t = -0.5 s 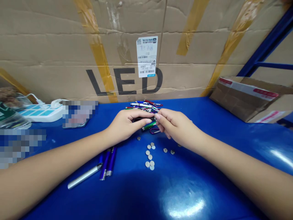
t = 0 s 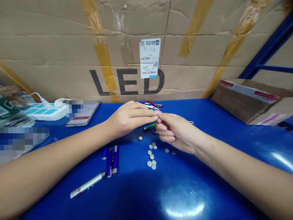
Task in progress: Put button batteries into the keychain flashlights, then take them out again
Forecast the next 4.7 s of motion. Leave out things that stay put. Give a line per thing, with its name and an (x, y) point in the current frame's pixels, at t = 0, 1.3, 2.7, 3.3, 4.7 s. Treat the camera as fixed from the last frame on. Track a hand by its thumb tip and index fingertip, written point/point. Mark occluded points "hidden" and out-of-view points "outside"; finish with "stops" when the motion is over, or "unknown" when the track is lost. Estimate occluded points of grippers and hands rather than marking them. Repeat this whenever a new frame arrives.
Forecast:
left hand: (149, 122)/(158, 123) (155, 119)/(160, 116) (157, 117)/(155, 121) (157, 121)/(161, 117) (157, 124)/(160, 121)
right hand: (155, 114)/(159, 121) (156, 114)/(160, 119) (158, 111)/(160, 121) (161, 113)/(164, 126) (157, 108)/(163, 127)

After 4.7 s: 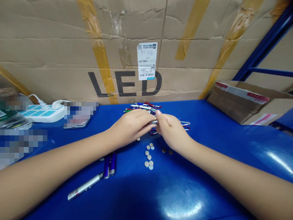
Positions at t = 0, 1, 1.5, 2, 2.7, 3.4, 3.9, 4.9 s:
left hand: (153, 125)/(156, 122) (152, 124)/(153, 121) (152, 124)/(155, 122) (152, 125)/(153, 123) (152, 124)/(153, 124) (151, 122)/(155, 123) (151, 123)/(144, 130) (146, 122)/(147, 123)
right hand: (154, 109)/(160, 128) (153, 116)/(157, 128) (155, 122)/(160, 130) (154, 119)/(159, 129) (154, 118)/(158, 126) (161, 124)/(162, 129) (162, 123)/(164, 129) (154, 120)/(158, 129)

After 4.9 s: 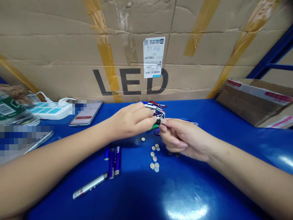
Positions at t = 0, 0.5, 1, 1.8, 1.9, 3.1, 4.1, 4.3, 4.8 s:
black keychain flashlight body: (157, 121) (158, 120) (159, 119) (156, 120) (155, 119) (152, 121) (151, 121) (151, 122) (152, 125)
left hand: (152, 122)/(152, 123) (158, 121)/(161, 120) (158, 119)/(161, 118) (160, 124)/(164, 119) (161, 122)/(164, 118) (162, 123)/(165, 120) (160, 123)/(162, 120) (160, 125)/(163, 121) (157, 127)/(160, 124)
right hand: (160, 121)/(166, 130) (163, 117)/(168, 127) (162, 116)/(166, 129) (163, 120)/(167, 131) (164, 117)/(168, 132) (166, 124)/(171, 129) (167, 123)/(172, 130) (166, 125)/(172, 133) (161, 121)/(166, 133)

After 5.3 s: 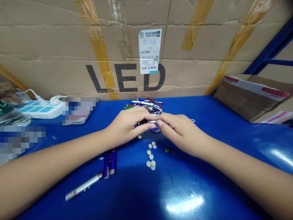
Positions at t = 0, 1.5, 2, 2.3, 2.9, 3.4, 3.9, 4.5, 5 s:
silver flashlight end cap: (157, 122) (158, 121) (163, 116) (163, 116) (161, 116) (156, 122) (156, 122) (159, 117) (160, 116)
left hand: (154, 125)/(158, 121) (154, 125)/(158, 118) (152, 122)/(156, 119) (152, 124)/(155, 119) (152, 126)/(150, 120) (150, 128)/(148, 124) (155, 128)/(151, 123) (151, 123)/(155, 119) (153, 119)/(159, 116)
right hand: (158, 123)/(163, 132) (157, 117)/(164, 129) (165, 114)/(171, 121) (165, 114)/(171, 122) (161, 114)/(165, 121) (157, 120)/(161, 127) (158, 121)/(159, 126) (161, 117)/(162, 120) (162, 118)/(163, 119)

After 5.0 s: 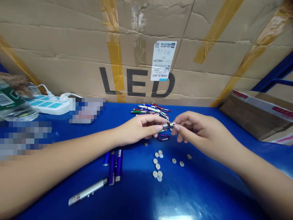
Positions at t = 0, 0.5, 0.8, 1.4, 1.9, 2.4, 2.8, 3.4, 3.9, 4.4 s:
black keychain flashlight body: (161, 126) (161, 128) (156, 128) (157, 129) (165, 129) (159, 132) (160, 133) (162, 135) stops
silver flashlight end cap: (172, 125) (171, 127) (169, 129) (169, 128) (169, 129) (167, 131) (167, 133) (167, 135) hidden hidden
left hand: (164, 128)/(169, 124) (164, 129)/(166, 127) (162, 132)/(164, 128) (165, 131)/(161, 127) (167, 131)/(162, 141) (169, 136)/(162, 137) (158, 134)/(157, 136) (165, 138)/(162, 136) (158, 134)/(155, 135) (162, 138)/(155, 137)
right hand: (174, 127)/(175, 128) (175, 131)/(173, 132) (173, 131)/(172, 135) (174, 132)/(171, 135) (175, 134)/(172, 138) (177, 134)/(172, 139) (165, 136)/(170, 143) (171, 139)/(173, 145) (163, 131)/(174, 148) (166, 135)/(172, 145)

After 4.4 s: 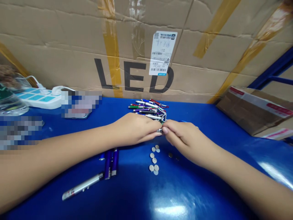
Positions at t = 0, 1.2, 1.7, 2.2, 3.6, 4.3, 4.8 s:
black keychain flashlight body: (159, 130) hidden (164, 121) (158, 119) (155, 118) (154, 121) (151, 121)
silver flashlight end cap: hidden hidden (169, 122) (169, 118) (166, 138) stops
left hand: (160, 132)/(153, 132) (156, 128)/(158, 125) (164, 124)/(167, 121) (160, 122)/(162, 121) (163, 120)/(162, 119) (162, 125)/(163, 125) (159, 126)/(166, 123)
right hand: (164, 129)/(169, 139) (164, 119)/(173, 138) (168, 115)/(175, 134) (170, 114)/(174, 131) (164, 124)/(164, 123) (170, 118)/(166, 120) (166, 122)/(165, 126)

